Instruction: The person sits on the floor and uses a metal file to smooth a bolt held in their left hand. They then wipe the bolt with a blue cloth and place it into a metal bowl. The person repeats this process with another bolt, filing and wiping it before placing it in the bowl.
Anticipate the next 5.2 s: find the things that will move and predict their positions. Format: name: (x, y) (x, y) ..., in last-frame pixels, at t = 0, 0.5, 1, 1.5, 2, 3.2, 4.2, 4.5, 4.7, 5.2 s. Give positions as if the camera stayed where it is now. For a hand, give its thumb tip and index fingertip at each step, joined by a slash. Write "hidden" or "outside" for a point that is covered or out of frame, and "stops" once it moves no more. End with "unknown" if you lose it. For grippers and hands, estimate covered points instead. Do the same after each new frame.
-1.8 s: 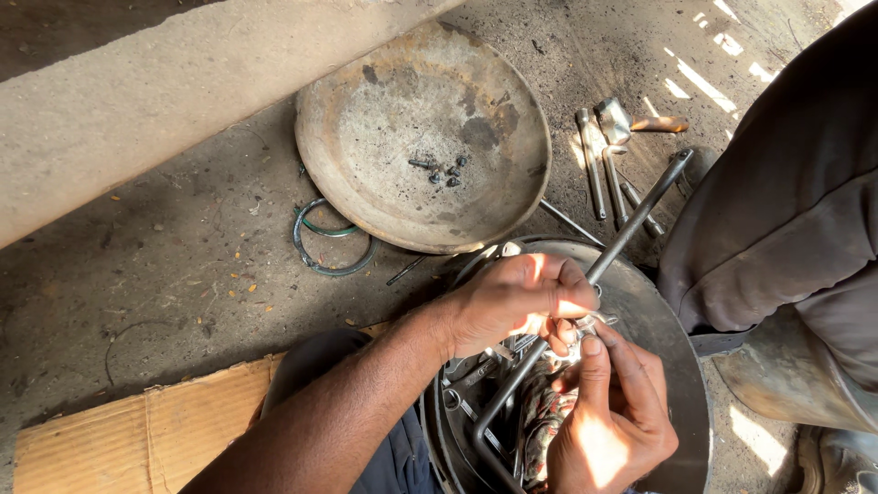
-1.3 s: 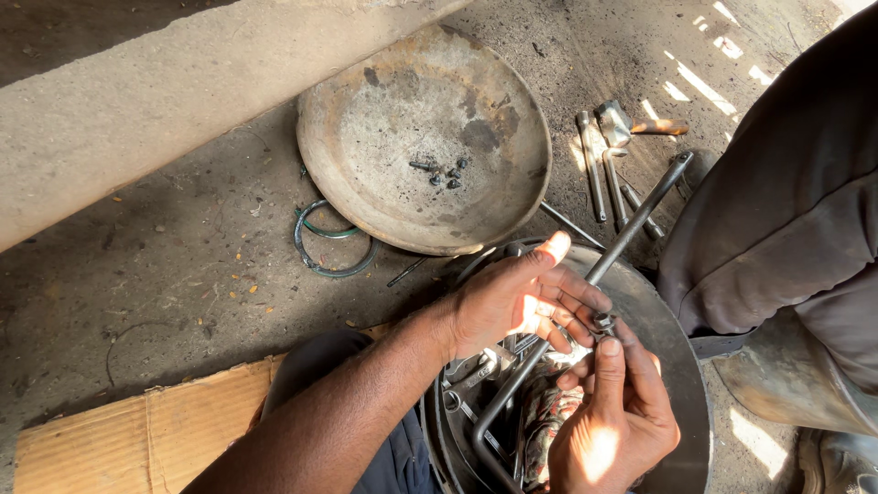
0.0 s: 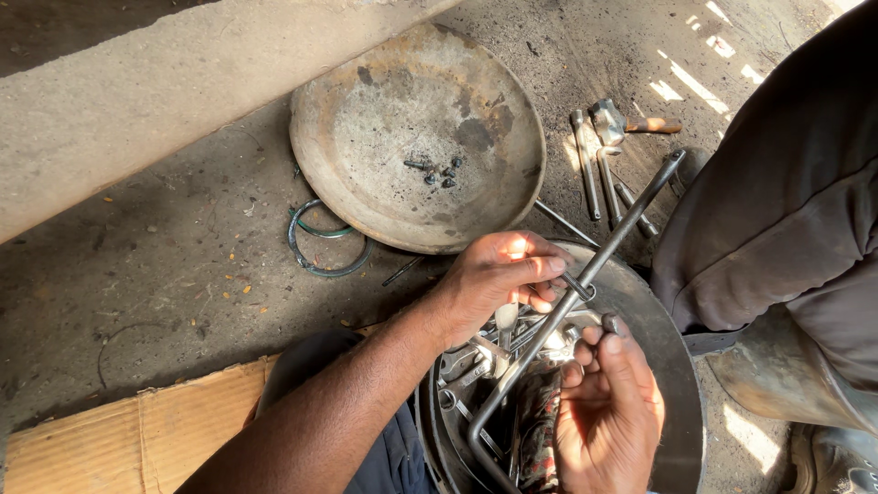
dark metal bolt: (573, 285) (573, 286) (574, 286) (575, 285) (574, 286) (579, 292) (579, 323) (591, 326) (599, 330) (606, 333)
small metal nut: (610, 324) (603, 323) (603, 325) (589, 333) (591, 330) (588, 332) (583, 323) (593, 318) (600, 320) (606, 320)
left hand: (556, 261)/(564, 264) (556, 264)/(566, 267) (557, 264)/(567, 268) (555, 260)/(565, 265) (557, 263)/(565, 266) (559, 269)/(569, 273) (572, 308)/(585, 303) (554, 247)/(581, 289) (547, 239)/(584, 294) (549, 244)/(585, 299)
right hand: (625, 346)/(611, 326) (635, 344)/(607, 326) (602, 345)/(598, 323) (600, 343)/(588, 332) (607, 344)/(584, 329) (623, 343)/(587, 330) (593, 345)/(577, 340) (604, 345)/(584, 343) (611, 346)/(590, 348) (621, 350)/(603, 351)

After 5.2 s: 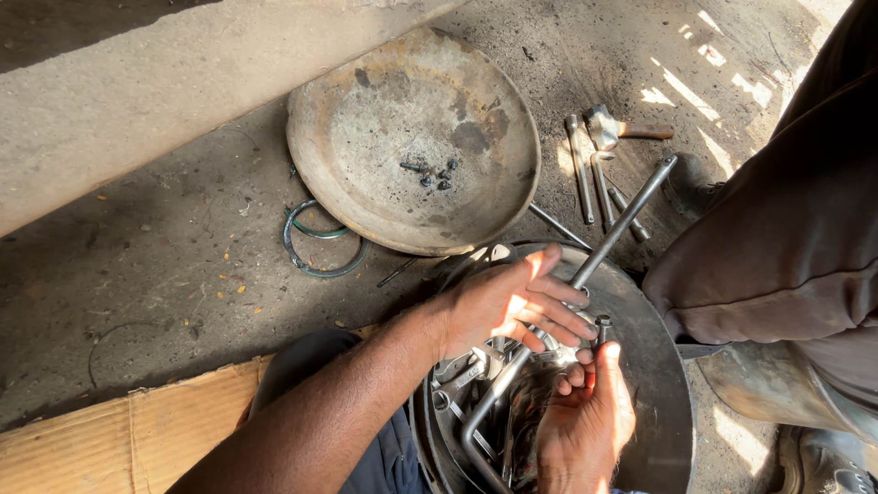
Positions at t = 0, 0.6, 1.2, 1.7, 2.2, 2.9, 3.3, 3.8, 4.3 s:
dark metal bolt: (604, 333) hidden hidden hidden (562, 328) (572, 332) (578, 342) (575, 348) (569, 329)
small metal nut: (604, 321) hidden hidden hidden (581, 337) (592, 339) (595, 344) (595, 353) (598, 345)
left hand: (546, 246)/(582, 300) (562, 310)/(563, 311) (562, 314)/(559, 316) (562, 313)/(561, 314) (558, 299)/(564, 317) (558, 319)/(562, 318) (553, 342)/(560, 334) (556, 351)/(563, 344) (543, 333)/(554, 325)
right hand: (618, 351)/(600, 352) (639, 372)/(645, 351) (628, 394)/(647, 371) (596, 369)/(620, 347) (567, 344)/(576, 331) (574, 347)/(591, 331) (577, 353)/(595, 342) (576, 357)/(592, 351) (590, 353)/(596, 342)

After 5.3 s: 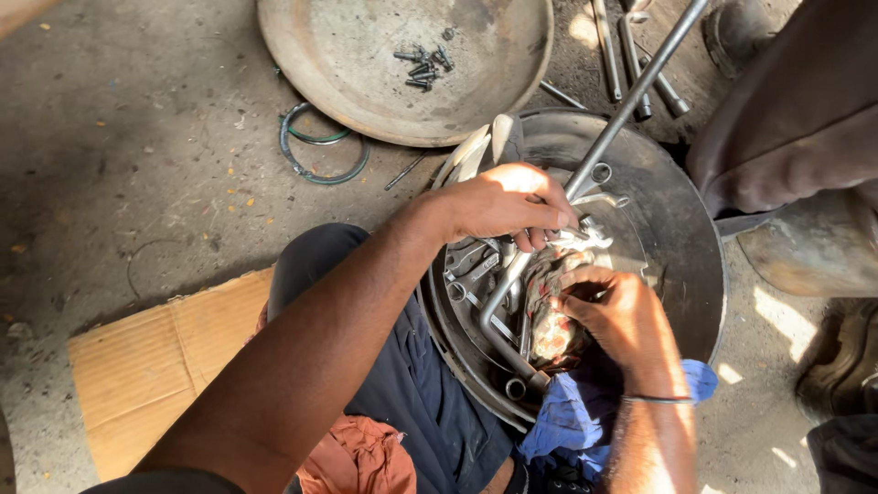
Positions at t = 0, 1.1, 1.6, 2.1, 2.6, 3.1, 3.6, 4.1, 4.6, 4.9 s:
red-patterned grey rag: (562, 305) (563, 295) (574, 283) (569, 283) (570, 286) (581, 296) (576, 286) (587, 281) (582, 278) (579, 276)
left hand: (563, 220)/(568, 224) (565, 239)/(569, 239) (576, 246)/(570, 246) (574, 255)/(572, 245) (581, 234)/(561, 246) (591, 255)/(577, 244) (582, 207)/(560, 219) (579, 236)/(580, 210) (577, 221)/(570, 209) (584, 220)/(558, 218)
right hand: (562, 304)/(565, 289) (577, 265)/(594, 240) (586, 262)/(596, 247) (589, 260)/(582, 258) (586, 256)/(598, 239) (611, 251)/(589, 245) (584, 235)/(579, 223) (631, 243)/(609, 227) (597, 238)/(595, 217) (594, 242)/(602, 230)

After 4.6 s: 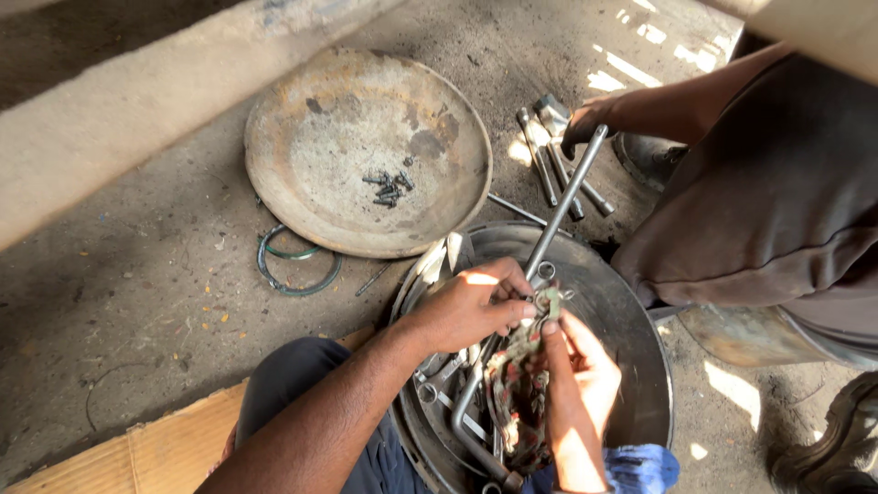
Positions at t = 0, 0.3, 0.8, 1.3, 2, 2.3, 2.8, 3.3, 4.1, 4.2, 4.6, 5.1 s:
red-patterned grey rag: (521, 370) (517, 371) (519, 372) (522, 376) (506, 374) (516, 358) (519, 377) (523, 364) (524, 365) (521, 368) (523, 364) (522, 346)
left hand: (531, 311)/(526, 299) (537, 309)/(516, 307) (539, 321)/(525, 306) (530, 317)/(531, 296) (524, 304)/(513, 315) (525, 298)/(513, 301) (534, 291)/(501, 315) (526, 287)/(509, 308) (538, 312)/(534, 311) (542, 321)/(538, 316) (532, 319)/(529, 307) (509, 299)/(512, 291)
right hand: (550, 325)/(549, 305) (548, 329)/(555, 316) (551, 322)/(527, 327) (557, 318)/(539, 315) (518, 321)/(530, 303) (539, 320)/(534, 300) (524, 321)/(541, 308) (536, 315)/(534, 302) (548, 315)/(541, 307) (558, 315)/(551, 313) (575, 320)/(564, 315) (565, 310)/(548, 295)

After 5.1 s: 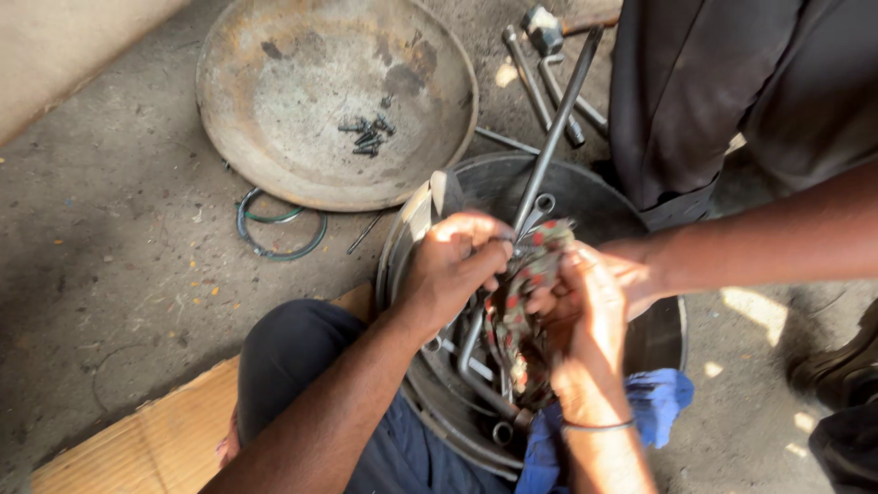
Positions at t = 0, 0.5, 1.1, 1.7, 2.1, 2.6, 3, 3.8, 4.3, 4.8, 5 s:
dark metal bolt: (519, 250) (529, 256) (534, 254) (532, 251) (512, 231) (521, 248) (520, 254) (537, 255) (526, 259) (511, 262) (519, 251)
red-patterned grey rag: (524, 299) (511, 302) (555, 220) hidden hidden hidden hidden hidden hidden hidden hidden
left hand: (506, 249)/(510, 240) (514, 259)/(511, 245) (518, 260)/(516, 252) (517, 249)/(515, 253) (522, 247)/(514, 227) (524, 261)/(525, 237) (526, 270)/(524, 253) (532, 263)/(531, 257) (525, 268)/(526, 266) (519, 274)/(520, 264) (524, 263)/(524, 250)
right hand: (569, 256)/(549, 242) (546, 261)/(533, 250) (542, 267)/(538, 250) (532, 267)/(570, 221) (552, 261)/(626, 206) (531, 273)/(531, 260) (526, 278)/(532, 262) (543, 291)/(605, 236) (536, 277)/(544, 251) (531, 276)/(538, 260) (538, 271)/(547, 253)

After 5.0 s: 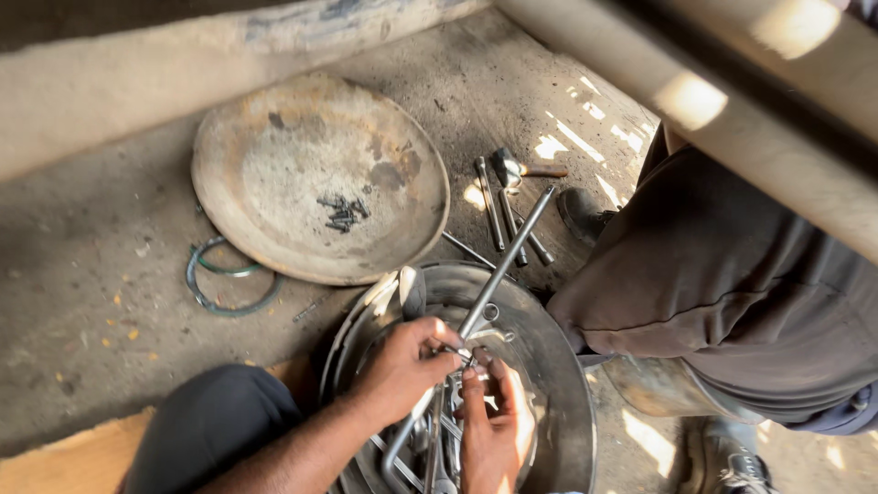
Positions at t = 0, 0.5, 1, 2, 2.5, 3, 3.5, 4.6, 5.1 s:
dark metal bolt: (456, 351) (472, 368) (470, 362) (473, 365) (460, 365) (387, 272) (345, 220) hidden hidden
small metal nut: (471, 360) (481, 368) (486, 367) (483, 361) (478, 363) (480, 359) (486, 360) stops
left hand: (459, 363)/(460, 351) (467, 361)/(466, 359) (459, 354)/(460, 359) (468, 377)/(461, 376) (465, 378)/(460, 369) (410, 275)/(403, 264) (338, 233)/(334, 223) (341, 246)/(364, 224) (328, 247)/(336, 229)
right hand: (469, 374)/(478, 358) (491, 379)/(469, 401) (478, 379)/(482, 364) (487, 371)/(468, 401) (482, 374)/(468, 382) (482, 370)/(472, 372) (486, 368)/(475, 374) (481, 372)/(470, 375) (479, 372)/(468, 376)

